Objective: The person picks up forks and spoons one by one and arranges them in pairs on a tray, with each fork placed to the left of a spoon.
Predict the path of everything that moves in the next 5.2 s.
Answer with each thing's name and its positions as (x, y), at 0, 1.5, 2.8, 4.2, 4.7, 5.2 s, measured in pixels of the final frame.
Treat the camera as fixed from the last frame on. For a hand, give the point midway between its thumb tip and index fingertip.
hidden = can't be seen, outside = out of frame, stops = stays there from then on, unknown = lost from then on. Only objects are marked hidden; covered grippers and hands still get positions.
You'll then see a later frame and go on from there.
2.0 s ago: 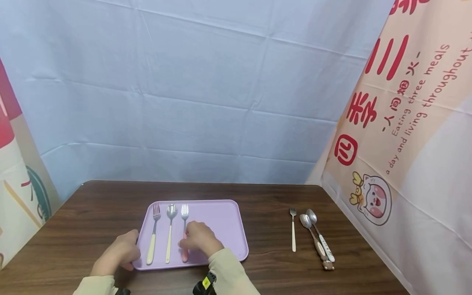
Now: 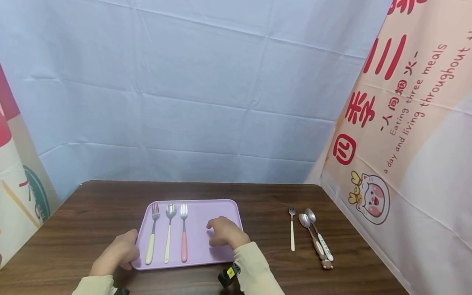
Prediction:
right hand: (217, 235) (259, 229) (305, 235) unknown

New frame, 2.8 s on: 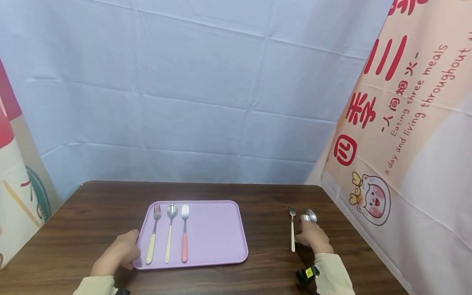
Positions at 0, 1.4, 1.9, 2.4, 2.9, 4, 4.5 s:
spoon with brown bear handle: (308, 223) hidden (313, 237) (311, 237) (306, 237) (289, 231) (271, 229)

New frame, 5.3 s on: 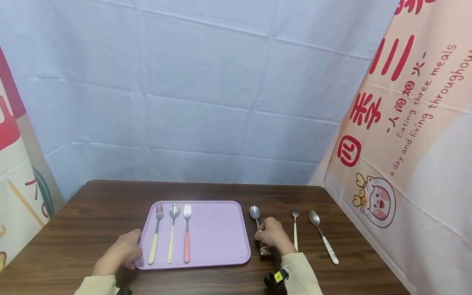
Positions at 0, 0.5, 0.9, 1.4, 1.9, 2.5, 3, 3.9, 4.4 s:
spoon with brown bear handle: (260, 229) (249, 227) (242, 226) (224, 227) (209, 228) (204, 228) (203, 230) stops
right hand: (265, 237) (257, 233) (250, 232) (232, 234) (216, 235) (211, 237) (209, 237) (205, 238) (205, 238)

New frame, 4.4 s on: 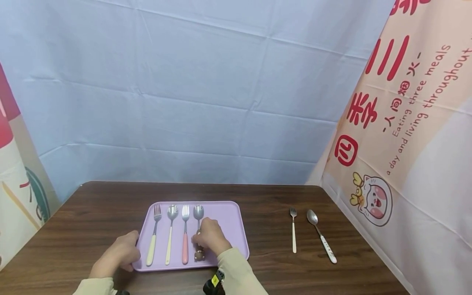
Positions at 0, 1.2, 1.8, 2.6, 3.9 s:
right hand: (203, 239) (200, 239) (212, 236) (241, 226) (282, 232)

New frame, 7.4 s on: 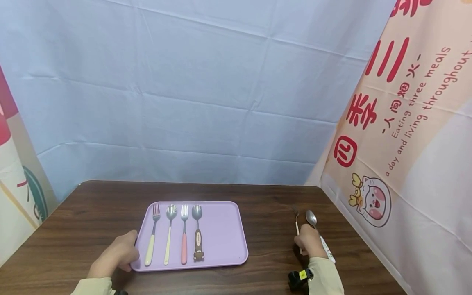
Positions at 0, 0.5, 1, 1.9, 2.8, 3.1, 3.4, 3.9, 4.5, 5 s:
small fork with thin white handle: (299, 232) (297, 231) (293, 226) (281, 222) (250, 221) (242, 219) (234, 223) (221, 228) (214, 232) (214, 232)
right hand: (305, 240) (305, 240) (305, 237) (293, 233) (261, 232) (253, 233) (245, 236) (234, 241) (223, 246) (222, 245)

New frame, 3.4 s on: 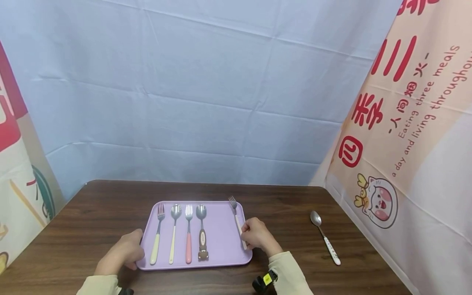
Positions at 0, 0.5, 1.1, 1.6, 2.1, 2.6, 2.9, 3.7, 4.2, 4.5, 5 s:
small fork with thin white handle: (238, 223) (225, 228) (218, 232) stops
right hand: (249, 236) (238, 241) (228, 246) (227, 245) (227, 247) (228, 247) (228, 246) (227, 241) (228, 243) (228, 242) (241, 239)

